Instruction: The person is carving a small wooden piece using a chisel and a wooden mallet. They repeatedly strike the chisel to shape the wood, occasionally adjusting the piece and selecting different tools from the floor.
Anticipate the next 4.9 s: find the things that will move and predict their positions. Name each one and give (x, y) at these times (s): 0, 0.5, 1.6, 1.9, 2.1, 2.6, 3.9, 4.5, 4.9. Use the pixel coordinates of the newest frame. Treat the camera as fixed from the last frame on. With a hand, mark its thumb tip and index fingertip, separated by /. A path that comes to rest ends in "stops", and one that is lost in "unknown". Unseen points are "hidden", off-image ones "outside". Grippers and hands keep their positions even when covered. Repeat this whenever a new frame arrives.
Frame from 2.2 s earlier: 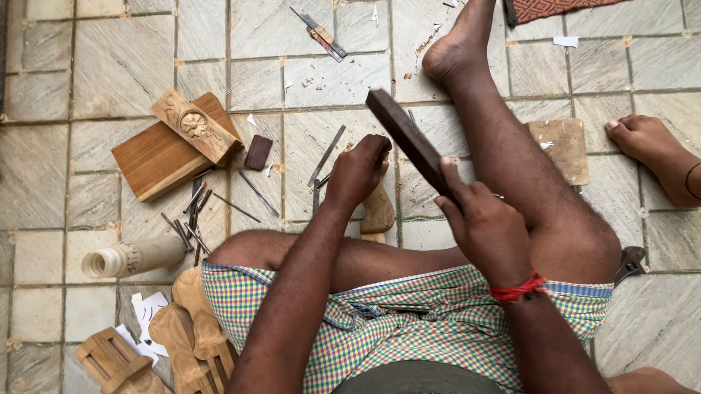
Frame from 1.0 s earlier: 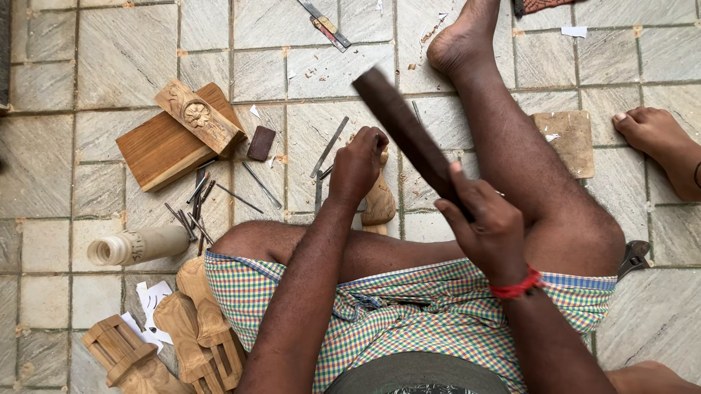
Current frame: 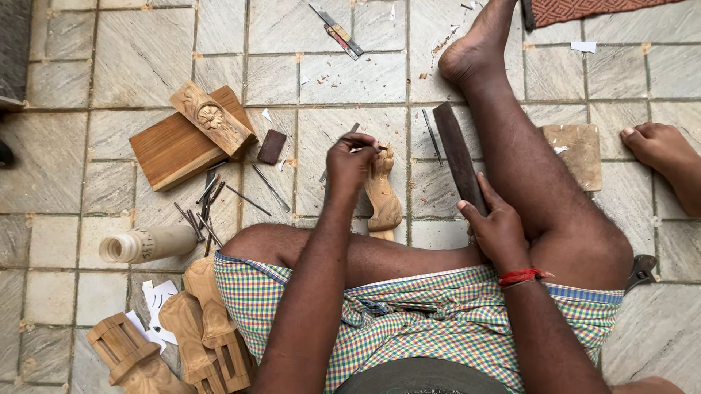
dark wooden mallet: (460, 166) (469, 170) (469, 170) (467, 167) (468, 167) (457, 171) (458, 166) (394, 240) (393, 243)
thin dark chisel: (364, 144) (353, 134) (309, 143) (309, 158) (308, 168) (303, 164) (304, 175) stops
flat steel chisel: (326, 204) (326, 204) (326, 204) (326, 204) (326, 204) hidden hidden (391, 151) (394, 150)
left hand: (374, 149)/(372, 143) (364, 139)/(355, 126) (313, 163)/(309, 155) (312, 159)/(308, 157) (330, 214)/(310, 204) (318, 193)/(310, 189) (387, 170)/(396, 168) (387, 186)/(392, 181) (387, 185)/(394, 180)
right hand: (460, 206)/(481, 176) (463, 203)/(485, 177) (461, 204)/(480, 177) (462, 206)/(482, 182) (464, 207)/(482, 182) (460, 214)/(483, 189) (450, 200)/(456, 193) (439, 241)/(440, 221) (430, 245)/(433, 224)

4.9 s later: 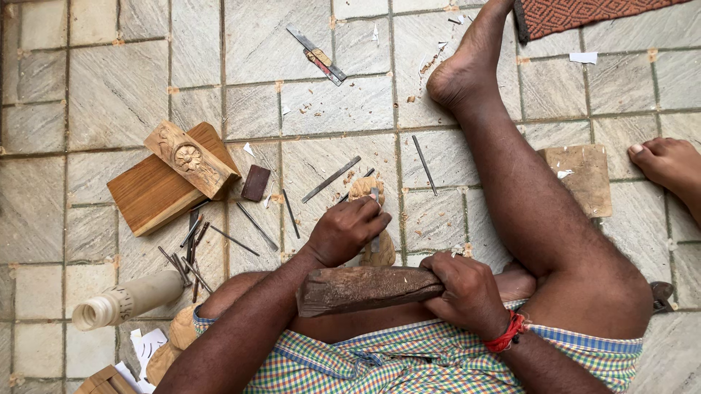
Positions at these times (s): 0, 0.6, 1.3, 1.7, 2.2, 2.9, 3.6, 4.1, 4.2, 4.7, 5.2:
dark wooden mallet: (383, 289) (375, 280) (374, 293) (375, 255) (367, 270) (363, 248) (364, 235) (356, 252) (358, 250) (368, 230) (512, 189)
left hand: (377, 221)/(384, 214) (374, 224)/(386, 212) (375, 215)/(380, 212) (372, 230)/(381, 211) (369, 215)/(381, 209) (369, 234)/(381, 207) (379, 221)/(379, 214) (378, 207)/(385, 200) (380, 213)/(385, 201) (380, 209)/(385, 200) (381, 219)/(347, 215)
right hand: (423, 289)/(425, 268) (427, 281)/(418, 255) (429, 289)/(423, 264) (424, 277)/(426, 258) (416, 285)/(414, 260) (400, 283)/(410, 254) (403, 280)/(412, 245) (397, 290)/(403, 255) (398, 287)/(407, 250) (399, 272)/(413, 242) (487, 219)/(491, 215)

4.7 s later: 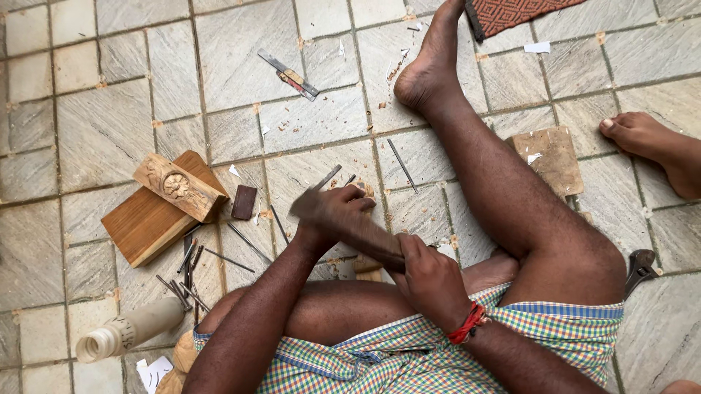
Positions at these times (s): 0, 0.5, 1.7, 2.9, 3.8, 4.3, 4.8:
dark wooden mallet: (356, 232) (487, 175) (497, 149) (456, 148) (388, 211) (375, 216) (419, 160)
flat steel chisel: hidden hidden (341, 228) (365, 224) hidden hidden hidden
left hand: (366, 211)/(370, 202) (369, 220)/(337, 221) (320, 205)/(333, 216) (371, 217)/(366, 219) (384, 215)/(367, 209) (379, 217)/(367, 212) (344, 208)/(345, 207)
right hand: (390, 269)/(400, 238) (466, 207)/(472, 203) (469, 183)/(471, 186) (452, 196)/(455, 177) (395, 219)/(369, 198) (395, 217)/(368, 200) (429, 188)/(432, 154)

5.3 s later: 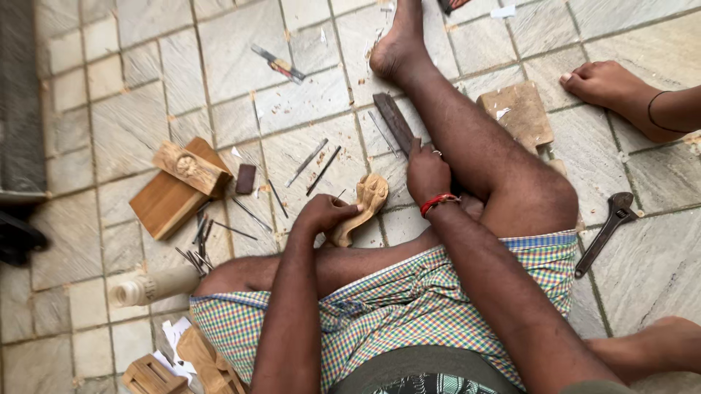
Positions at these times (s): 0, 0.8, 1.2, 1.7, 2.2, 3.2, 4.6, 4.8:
dark wooden mallet: (399, 128) (398, 129) (392, 128) (391, 124) (406, 133) (417, 121) (397, 141) (426, 122)
flat steel chisel: (338, 197) hidden hidden hidden (347, 147) (364, 143) (350, 149) (344, 137)
left hand: (362, 212)/(346, 217) (363, 205)/(338, 210) (364, 208)/(347, 220) (351, 191)/(342, 198) (347, 131)/(357, 143) (364, 160)/(367, 153) (355, 163)/(353, 151) (354, 153)/(351, 144)
right hand: (417, 160)/(419, 139) (413, 167)/(417, 144) (406, 168)/(413, 137) (406, 167)/(413, 133) (400, 155)/(413, 138) (412, 169)/(427, 122) (423, 180)/(425, 129) (431, 168)/(446, 118)

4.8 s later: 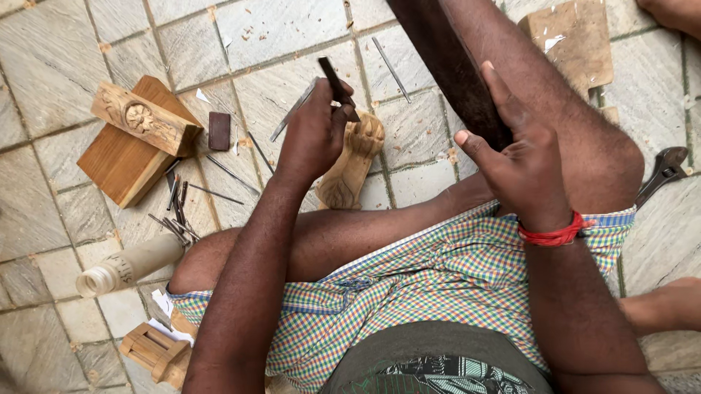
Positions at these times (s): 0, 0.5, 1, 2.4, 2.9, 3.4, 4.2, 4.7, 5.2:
dark wooden mallet: (455, 71) (439, 70) (413, 84) (381, 103) (387, 96) (433, 81) (423, 76) (414, 110) (414, 110)
flat steel chisel: (334, 84) (354, 87) (355, 95) (361, 94) (349, 93) (304, 133) (347, 148) (406, 196) (412, 136)
left hand: (348, 108)/(343, 95) (357, 115)/(357, 92) (357, 117)/(355, 97) (355, 105)/(364, 101) (346, 115)/(354, 104) (344, 155)/(309, 157) (378, 166)/(338, 172) (393, 201)/(395, 187) (371, 172)/(349, 158)
right hand: (456, 138)/(487, 67) (446, 135)/(472, 64) (441, 139)/(454, 74) (431, 155)/(440, 92) (431, 154)/(450, 93) (431, 126)/(462, 75) (426, 130)/(447, 105) (427, 195)/(409, 171) (423, 163)/(420, 141)

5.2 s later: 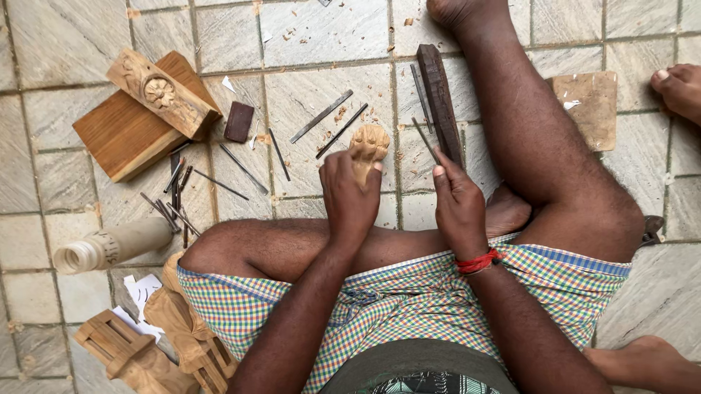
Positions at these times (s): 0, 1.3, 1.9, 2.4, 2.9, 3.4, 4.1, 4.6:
carved wooden paw-shaped leg: (366, 161) (369, 154) (370, 153) (373, 152) (368, 151) stops
flat steel chisel: (426, 142) (398, 151) (397, 149) (399, 156) (394, 148) (400, 155) (394, 143) (394, 144)
left hand: (378, 170)/(357, 153) (406, 160)/(344, 137) (404, 156)/(347, 140) (404, 154)/(348, 132) (396, 149)/(347, 135) (400, 148)/(348, 130) (394, 140)/(348, 130) (395, 141)/(347, 131)
right hand: (433, 169)/(432, 149) (404, 173)/(403, 155) (400, 173)/(401, 153) (402, 175)/(402, 153) (397, 164)/(396, 143) (404, 170)/(402, 151) (398, 160)/(397, 141) (398, 161)/(398, 143)

